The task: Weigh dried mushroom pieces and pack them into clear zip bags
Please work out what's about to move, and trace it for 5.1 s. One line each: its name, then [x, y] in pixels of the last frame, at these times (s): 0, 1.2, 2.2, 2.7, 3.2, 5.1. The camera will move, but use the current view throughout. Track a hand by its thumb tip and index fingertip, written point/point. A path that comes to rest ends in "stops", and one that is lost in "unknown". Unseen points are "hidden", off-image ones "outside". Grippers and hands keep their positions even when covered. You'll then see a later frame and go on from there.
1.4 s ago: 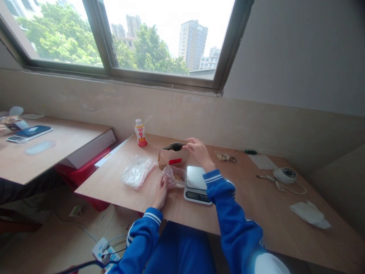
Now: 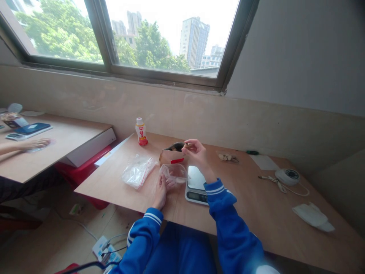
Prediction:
clear zip bag: [173, 177] [173, 174] [170, 168] [172, 166] [166, 174] hidden
pale mushroom slice: hidden hidden hidden [175, 159] [180, 151] hidden
left hand: [164, 174]/[166, 170] [164, 171]/[168, 166] [164, 165]/[166, 160] [161, 164]/[173, 162] [157, 164]/[158, 165] unknown
right hand: [182, 149]/[184, 144] [181, 169]/[176, 171] [177, 175]/[177, 175] [179, 163]/[179, 156] [183, 149]/[183, 150] [220, 158]/[220, 152]

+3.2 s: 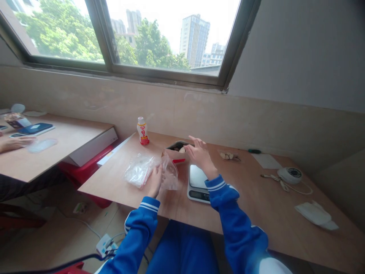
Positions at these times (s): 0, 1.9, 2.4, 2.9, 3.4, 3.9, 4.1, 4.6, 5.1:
kraft paper pouch with red label: [177, 155] hidden [183, 143] [180, 161] [175, 168] [174, 174] stops
clear zip bag with red seal: [230, 157] [231, 157] [224, 156] [202, 199] [208, 205] [194, 206] [192, 207] [183, 199] [184, 198]
right hand: [186, 148]/[185, 149] [222, 157]/[222, 151] [234, 157]/[237, 153] [213, 180]/[210, 178] [219, 186]/[216, 182] [205, 183]/[205, 182] [200, 183]/[205, 181] [182, 195]/[183, 193] [188, 186]/[187, 190]

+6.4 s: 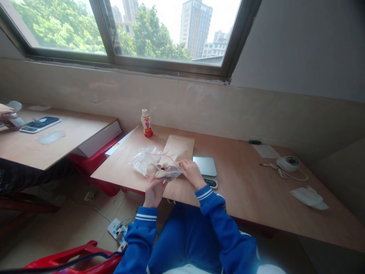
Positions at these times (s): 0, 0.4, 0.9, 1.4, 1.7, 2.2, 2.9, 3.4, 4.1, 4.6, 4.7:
kraft paper pouch with red label: [179, 151] [176, 149] [172, 142] stops
clear zip bag with red seal: [163, 169] [159, 165] [174, 156] [169, 158] [167, 159] [171, 159] stops
handful of dried mushroom pieces: hidden hidden hidden hidden [174, 160] [171, 138] hidden hidden hidden hidden hidden
handful of pale mushroom pieces: hidden hidden hidden hidden hidden hidden hidden [176, 162] [176, 157] [169, 138] [168, 139]
left hand: [161, 178]/[163, 167] [162, 175]/[162, 164] [176, 165]/[175, 157] [177, 167]/[175, 157] [176, 165]/[174, 159] [172, 168]/[170, 160] [174, 167]/[171, 157] [175, 167]/[170, 154] [173, 168]/[170, 155] [170, 166]/[167, 155] [171, 166]/[167, 155]
right hand: [181, 168]/[178, 166] [187, 138]/[183, 137] [181, 141]/[177, 143] [170, 159]/[169, 156] [167, 166]/[168, 163] [176, 138]/[171, 133] [177, 146]/[171, 147] [173, 167]/[173, 166] [178, 160]/[173, 158] [167, 140]/[167, 137] [165, 140]/[165, 138]

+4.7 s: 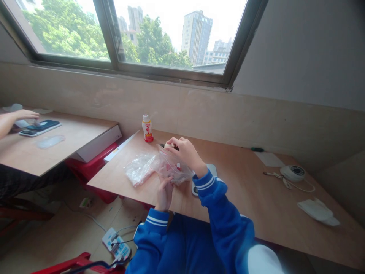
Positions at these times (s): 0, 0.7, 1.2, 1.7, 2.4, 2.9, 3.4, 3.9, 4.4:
kraft paper pouch with red label: [174, 155] [174, 155] [174, 155] [174, 155] [174, 155] [174, 155] [172, 164] [174, 163] [177, 158]
clear zip bag with red seal: [173, 169] [175, 166] [175, 167] [173, 166] [174, 166] [172, 169] [145, 164] stops
left hand: [172, 176]/[168, 163] [174, 176]/[170, 163] [174, 176]/[171, 163] [173, 172]/[171, 160] [173, 172]/[173, 160] [169, 175]/[170, 164] [139, 165]/[134, 161] [140, 155]/[135, 147] [151, 170]/[149, 161]
right hand: [166, 148]/[166, 146] [180, 146]/[177, 149] [188, 148]/[179, 149] [182, 168]/[180, 171] [180, 172]/[181, 171] [173, 149]/[171, 149] [171, 154]/[174, 155] [171, 160]/[174, 146] [178, 151]/[176, 144]

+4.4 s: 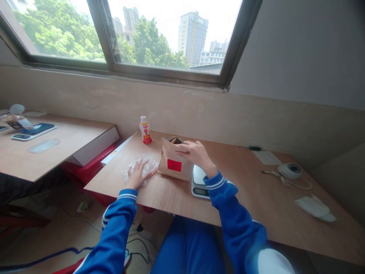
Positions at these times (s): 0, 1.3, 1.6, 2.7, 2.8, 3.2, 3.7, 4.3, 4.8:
kraft paper pouch with red label: [176, 160] [179, 152] stops
brown dried mushroom piece: hidden hidden hidden [203, 173] [208, 172] [211, 169] stops
left hand: [149, 171]/[148, 162] [148, 174]/[141, 170] [146, 169]/[141, 166] [193, 177]/[190, 175] [199, 175]/[195, 173] [179, 172]/[177, 168] [175, 165]/[170, 164] [178, 166]/[171, 164] [175, 172]/[170, 171]
right hand: [176, 152]/[174, 146] [174, 204]/[172, 195] [217, 209]/[211, 207] [232, 198]/[228, 200] stops

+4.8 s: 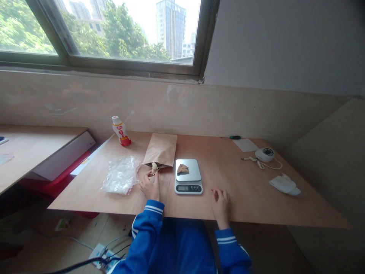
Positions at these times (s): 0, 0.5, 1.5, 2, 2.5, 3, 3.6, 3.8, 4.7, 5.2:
clear zip bag: hidden hidden hidden hidden hidden hidden hidden [125, 174] [166, 174] [170, 166]
tan dried mushroom piece: [154, 167] [195, 168] [193, 170] stops
pale oval mushroom piece: hidden hidden hidden [174, 179] [184, 173] stops
left hand: [156, 173]/[152, 172] [195, 173]/[193, 169] [159, 166]/[157, 166] [174, 184]/[172, 184] [184, 176]/[182, 171] [156, 182]/[158, 182] [139, 174]/[138, 167] [136, 174]/[134, 171] [165, 185]/[167, 177] [158, 173]/[158, 165]
right hand: [214, 190]/[211, 191] [214, 190]/[211, 191] [214, 190]/[211, 191] [214, 190]/[211, 191] [214, 190]/[211, 191] [214, 190]/[211, 191] [214, 190]/[211, 191] [214, 190]/[211, 191] [168, 184]/[168, 187] [190, 169]/[193, 176]

